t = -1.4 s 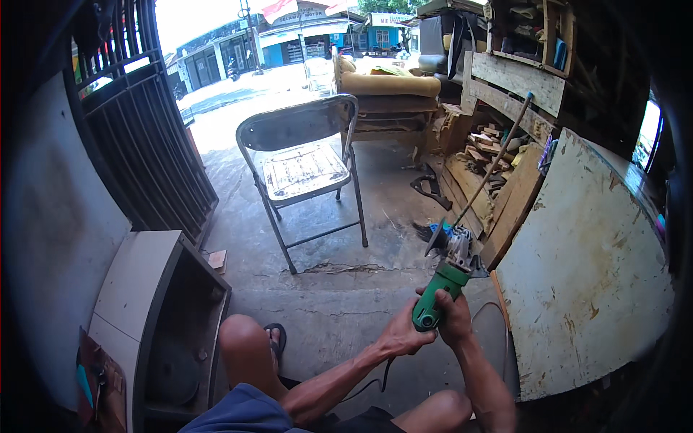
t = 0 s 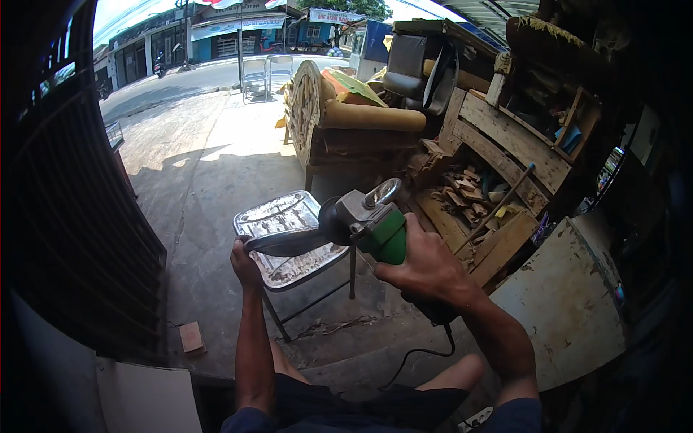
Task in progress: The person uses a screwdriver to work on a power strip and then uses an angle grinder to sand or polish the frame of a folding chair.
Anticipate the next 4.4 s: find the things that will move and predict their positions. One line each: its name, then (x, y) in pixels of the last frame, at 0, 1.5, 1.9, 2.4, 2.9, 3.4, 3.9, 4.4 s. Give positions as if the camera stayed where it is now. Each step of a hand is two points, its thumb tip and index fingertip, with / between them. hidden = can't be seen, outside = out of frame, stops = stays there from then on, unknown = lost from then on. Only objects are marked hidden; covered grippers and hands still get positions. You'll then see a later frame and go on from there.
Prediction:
green angle grinder: (388, 238) (381, 226) (438, 191) (397, 243) (400, 241) (416, 214) (401, 220) (426, 223)
left hand: (234, 239)/(251, 235) (237, 237)/(255, 234) (237, 237)/(254, 233) (228, 233)/(241, 229) stops
right hand: (385, 264)/(408, 227) (379, 257)/(393, 216) (433, 213)/(441, 195) (384, 264)/(411, 236) (390, 261)/(413, 238) (411, 239)/(426, 213) (402, 250)/(416, 218) (417, 240)/(430, 223)

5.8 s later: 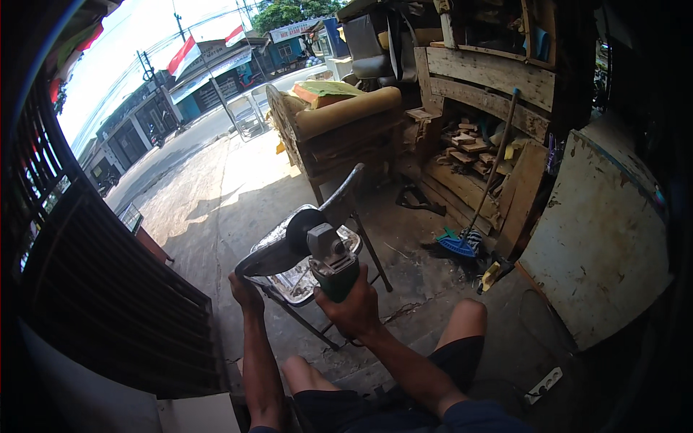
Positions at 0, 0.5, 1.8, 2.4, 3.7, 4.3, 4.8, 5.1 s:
green angle grinder: (335, 271) (323, 281) (378, 217) (393, 184) (305, 213) (265, 231) (263, 243) (290, 219)
metal folding chair: (298, 268) (289, 265) (296, 259) (316, 268) (317, 262) stops
left hand: (229, 270)/(242, 265) (229, 268)/(241, 265) (244, 276)/(236, 278) (261, 304)/(251, 300) (246, 335)/(279, 333) outside outside (306, 421)/(322, 421)
right hand: (318, 291)/(348, 265) (306, 299)/(336, 274) (371, 235)/(392, 205) (401, 193)/(408, 172) (308, 204)/(329, 197) (255, 223)/(285, 223) (256, 240)/(284, 239) (281, 213)/(302, 223)

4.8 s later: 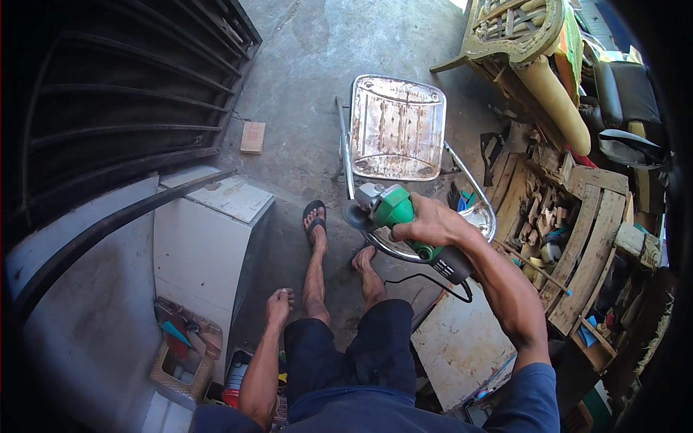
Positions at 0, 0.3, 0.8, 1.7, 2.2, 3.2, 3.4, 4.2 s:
green angle grinder: (395, 210) (429, 248) (409, 231) (437, 253) (496, 240) (477, 238) (483, 236) (491, 243)
metal folding chair: (398, 165) (398, 165) (398, 165) (398, 165) (397, 170) (390, 185) stops
left hand: (283, 289)/(291, 291) (297, 278)/(303, 278) (291, 290)/(296, 291) (323, 258)/(331, 259) (384, 233)/(374, 221) (345, 236)/(338, 231) (341, 234)/(334, 223) (330, 221)/(317, 219)
right hand: (396, 236)/(409, 211) (428, 274)/(430, 242) (414, 260)/(417, 234) (438, 281)/(445, 253) (499, 264)/(514, 238) (479, 257)/(493, 235) (486, 257)/(492, 237) (490, 260)/(495, 254)

